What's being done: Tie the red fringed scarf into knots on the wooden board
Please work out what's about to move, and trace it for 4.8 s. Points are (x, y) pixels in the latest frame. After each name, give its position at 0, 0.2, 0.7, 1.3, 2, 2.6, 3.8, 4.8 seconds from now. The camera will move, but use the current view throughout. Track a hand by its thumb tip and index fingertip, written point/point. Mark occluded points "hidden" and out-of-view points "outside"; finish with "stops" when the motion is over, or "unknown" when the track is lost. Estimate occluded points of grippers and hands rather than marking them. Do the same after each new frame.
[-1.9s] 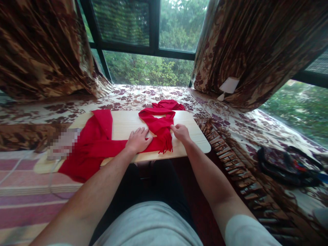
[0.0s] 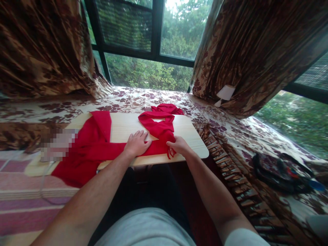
red fringed scarf: (161, 131) (161, 131) (160, 130) (161, 133) (161, 133) (161, 133) (156, 130) (169, 125)
right hand: (165, 142)/(169, 145) (169, 135)/(172, 138) (158, 145)/(159, 135) (180, 131)/(177, 133) (175, 133)/(174, 137) (174, 133)/(173, 137) (156, 140)/(153, 138) (177, 123)/(181, 117)

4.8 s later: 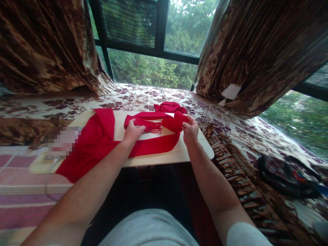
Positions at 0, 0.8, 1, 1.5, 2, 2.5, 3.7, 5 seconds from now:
red fringed scarf: (173, 124) (170, 128) (167, 128) (161, 129) (158, 131) (159, 136) (158, 133) (161, 129)
left hand: (146, 127)/(138, 120) (158, 140)/(160, 139) (163, 148)/(164, 143) (169, 148)/(166, 148) (155, 131)/(157, 131) (157, 131)/(161, 128) (154, 131)/(157, 127) (151, 129)/(153, 130)
right hand: (183, 123)/(186, 116) (182, 127)/(180, 124) (176, 130)/(174, 129) (167, 133)/(167, 132) (158, 138)/(161, 137) (160, 135)/(166, 141) (163, 140)/(164, 140) unknown

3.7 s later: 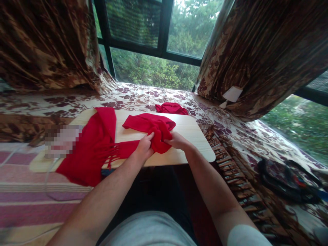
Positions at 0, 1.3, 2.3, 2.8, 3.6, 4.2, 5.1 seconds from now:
red fringed scarf: (159, 134) (163, 130) (165, 128) (165, 131) (169, 136) (175, 133) (164, 120)
left hand: (155, 132)/(159, 128) (153, 130)/(154, 131) (158, 133)/(158, 130) (170, 151)/(171, 151) (157, 130)/(160, 131) (159, 134)/(159, 130) (141, 132)/(140, 129)

